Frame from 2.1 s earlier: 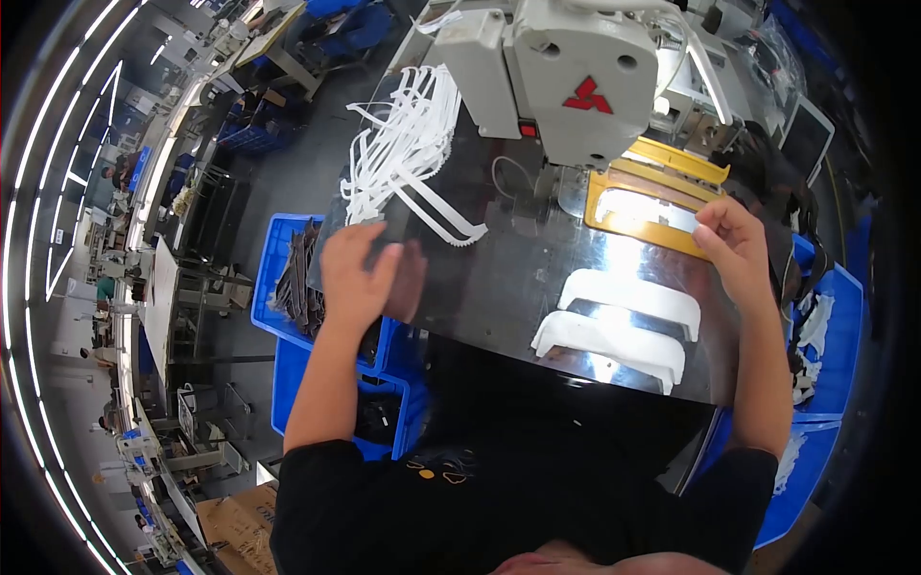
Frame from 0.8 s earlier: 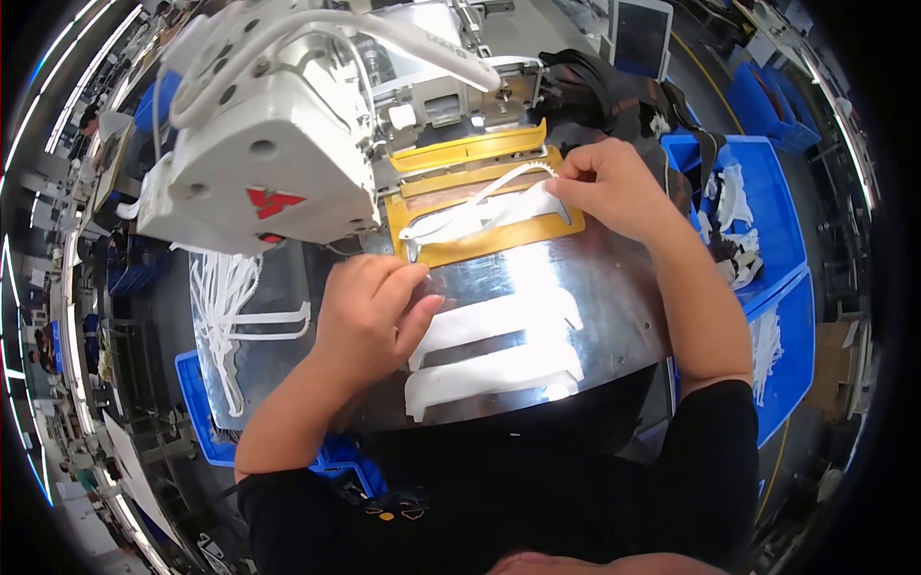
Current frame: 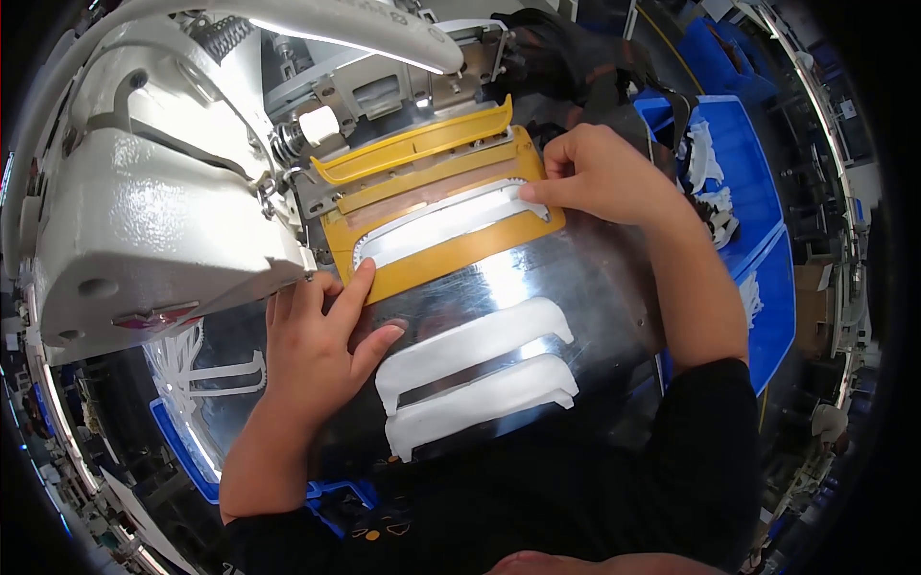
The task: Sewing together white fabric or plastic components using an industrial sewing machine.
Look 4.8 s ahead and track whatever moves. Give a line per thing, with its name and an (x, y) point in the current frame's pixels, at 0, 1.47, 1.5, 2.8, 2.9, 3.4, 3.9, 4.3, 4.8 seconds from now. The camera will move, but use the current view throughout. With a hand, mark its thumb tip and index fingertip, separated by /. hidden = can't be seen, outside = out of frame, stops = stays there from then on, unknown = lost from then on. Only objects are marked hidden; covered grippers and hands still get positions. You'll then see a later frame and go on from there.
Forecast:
white serrated strip: (439, 210) (413, 215) (412, 217) hidden hidden hidden hidden hidden hidden
white curved fabric panel: (473, 342) (476, 338) (477, 340) (445, 217) stops
left hand: (390, 333)/(362, 269) (406, 374)/(384, 361) (406, 372)/(385, 361) (343, 303)/(357, 270) (346, 295)/(353, 261) (355, 308)/(355, 270) (361, 322)/(358, 283) (351, 320)/(354, 284) (360, 317)/(358, 289)
right hand: (522, 195)/(567, 198) (472, 276)/(464, 233) (472, 279)/(464, 235) (506, 195)/(536, 201) (503, 193)/(534, 195) (506, 193)/(540, 194) (508, 196)/(542, 197) (519, 198)/(555, 198) (564, 219)/(533, 205)

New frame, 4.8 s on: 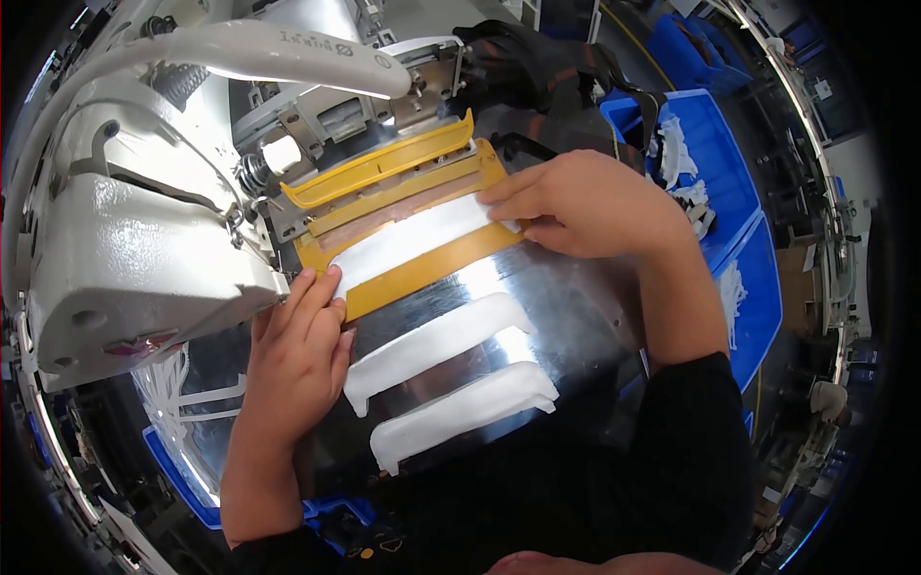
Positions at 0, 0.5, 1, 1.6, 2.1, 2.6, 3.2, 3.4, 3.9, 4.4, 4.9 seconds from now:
dark striped fabric panel: hidden hidden (564, 153) (550, 131) (394, 251) (387, 253) (386, 255) (400, 249) (383, 257) stops
left hand: (341, 334)/(337, 307) (345, 337)/(343, 306) (374, 367)/(361, 346) (387, 365)/(376, 348) (358, 340)/(345, 324) (366, 341)/(352, 296) (345, 335)/(337, 316) (334, 330)/(328, 317) (349, 333)/(350, 302) (354, 336)/(350, 299) (350, 329)/(347, 306)
right hand: (535, 226)/(503, 214) (535, 217)/(518, 202) (540, 137)/(550, 118) (542, 117)/(542, 117) (372, 251)/(384, 235) (367, 247)/(383, 235) (368, 251)/(388, 235) (362, 249)/(385, 243) (363, 255)/(381, 237) (366, 259)/(382, 240) (366, 259)/(388, 239)

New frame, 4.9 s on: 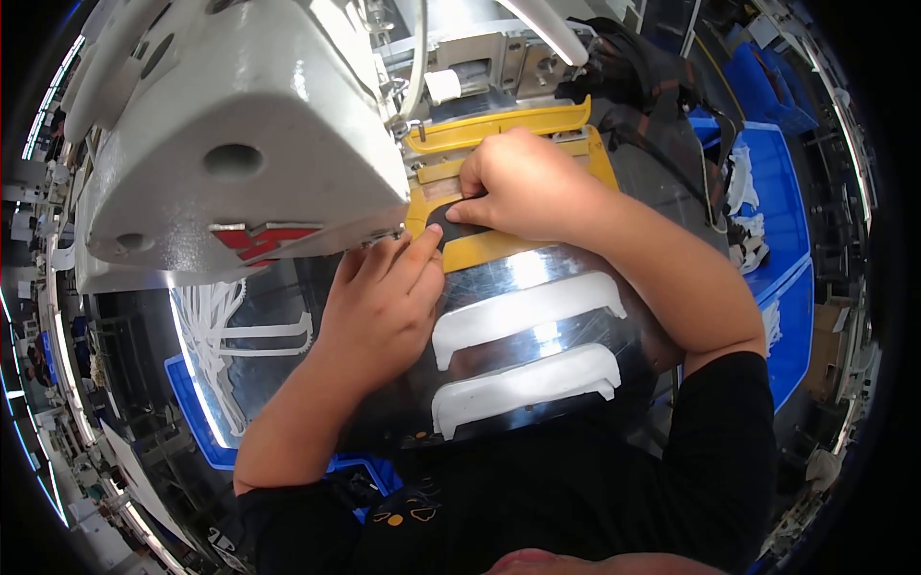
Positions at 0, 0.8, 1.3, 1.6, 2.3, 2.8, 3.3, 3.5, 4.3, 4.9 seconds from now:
yellow hinged sewing template: (507, 187) (507, 187) (507, 187) (507, 187) (507, 187) (507, 187) (507, 187) (510, 181) (514, 206) (429, 219)
dark striped fabric panel: (475, 221) (517, 204) (509, 207) (510, 206) (511, 206) (516, 203) (516, 204) (518, 203) hidden hidden
left hand: (430, 285)/(433, 261) (418, 284)/(427, 246) (413, 290)/(422, 252) (413, 289)/(418, 251) (417, 286)/(419, 250) (426, 291)/(426, 256) (427, 296)/(425, 261) (425, 300)/(423, 268) (436, 307)/(434, 283) (448, 316)/(431, 253)
right hand: (460, 219)/(483, 204) (577, 186)/(603, 188) (570, 184)/(589, 186) (582, 192)/(613, 194) (630, 226)/(600, 216) (646, 222)/(611, 213) (630, 204)/(605, 198) (622, 145)/(611, 119) (610, 150)/(598, 145) (587, 185)/(575, 187)

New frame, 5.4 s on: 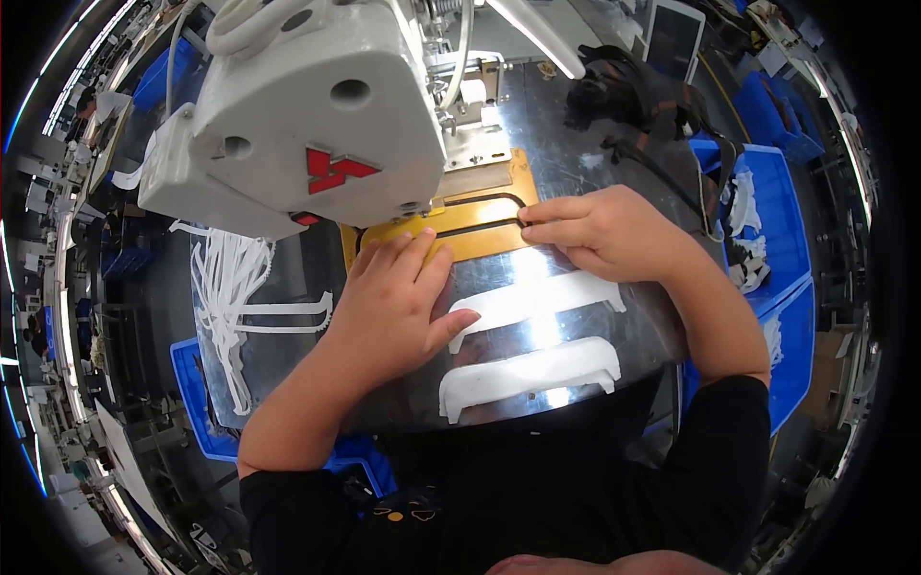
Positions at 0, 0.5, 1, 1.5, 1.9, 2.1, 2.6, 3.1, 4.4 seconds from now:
yellow hinged sewing template: (440, 218) (464, 208) (498, 198) (495, 172) (493, 171) (491, 173) (487, 189) (452, 193) (362, 228)
left hand: (463, 316)/(444, 251) (492, 330)/(467, 247) (502, 333)/(489, 268) (480, 309)/(458, 245) (471, 298)/(439, 235) (459, 287)/(417, 228) (458, 290)/(414, 235) (441, 284)/(400, 222) (418, 289)/(396, 218)
right hand: (567, 245)/(537, 238) (549, 257)/(526, 242) (561, 247)/(538, 224) (556, 211)/(536, 189) (557, 209)/(534, 187) (555, 212)/(532, 190) (550, 228)/(528, 206) (532, 227)/(516, 210) (493, 256)/(460, 233)

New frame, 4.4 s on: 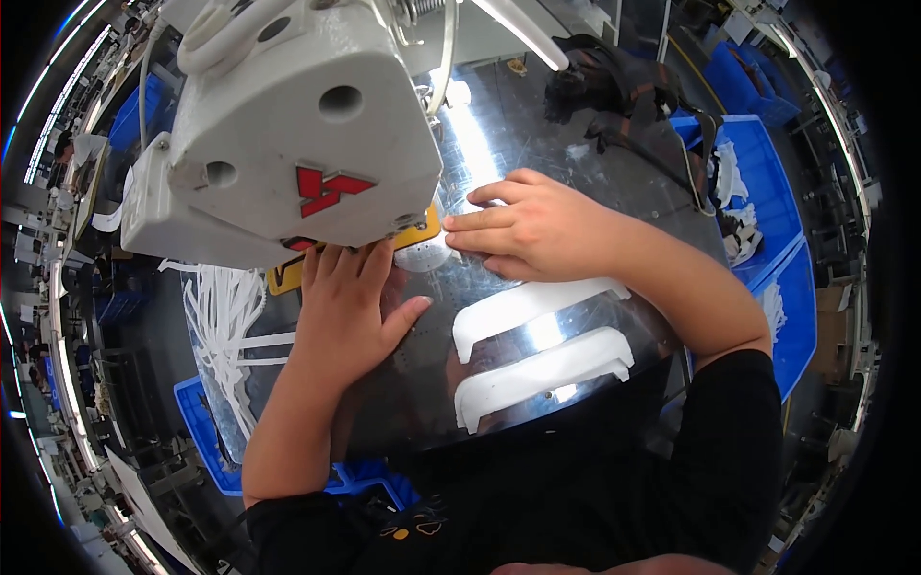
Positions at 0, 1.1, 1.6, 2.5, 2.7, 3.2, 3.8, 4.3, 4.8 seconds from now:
yellow hinged sewing template: (354, 247) (346, 253) (362, 263) (407, 246) (403, 245) (404, 248) stops
left hand: (418, 303)/(387, 234) (417, 312)/(385, 234) (434, 342)/(401, 261) (297, 242)/(332, 265) (334, 263)/(343, 279) (422, 318)/(397, 267) (283, 263)/(324, 268) (282, 255)/(226, 227) (288, 258)/(238, 225)

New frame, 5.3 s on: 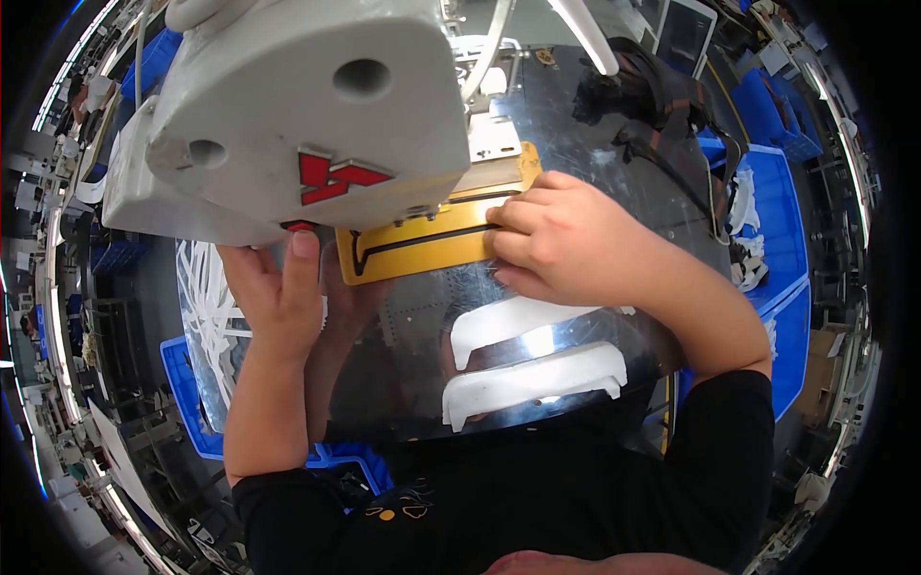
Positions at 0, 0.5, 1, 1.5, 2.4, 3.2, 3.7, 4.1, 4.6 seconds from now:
yellow hinged sewing template: (435, 227) (524, 213) (534, 190) stops
dark striped fabric panel: hidden hidden (539, 206) (530, 208) (363, 276) hidden hidden hidden hidden
white serrated strip: (254, 323) (254, 323) (254, 323) (254, 323) (254, 323) (292, 307) (330, 316) (458, 284) (535, 185)
left hand: (292, 233)/(239, 190) (270, 342)/(201, 306) (420, 314)/(402, 276) (434, 317)/(422, 275) (272, 332)/(273, 321) (316, 321)/(311, 312) (370, 320)/(365, 314) (433, 285)/(416, 272) (460, 292)/(452, 235)
right hand: (507, 275)/(510, 252) (569, 215)/(573, 206) (629, 151)/(607, 138) (565, 227)/(539, 217) (589, 216)/(582, 191) (558, 213)/(551, 188) (515, 311)/(493, 280) (537, 246)/(551, 238) (599, 194)/(613, 205)

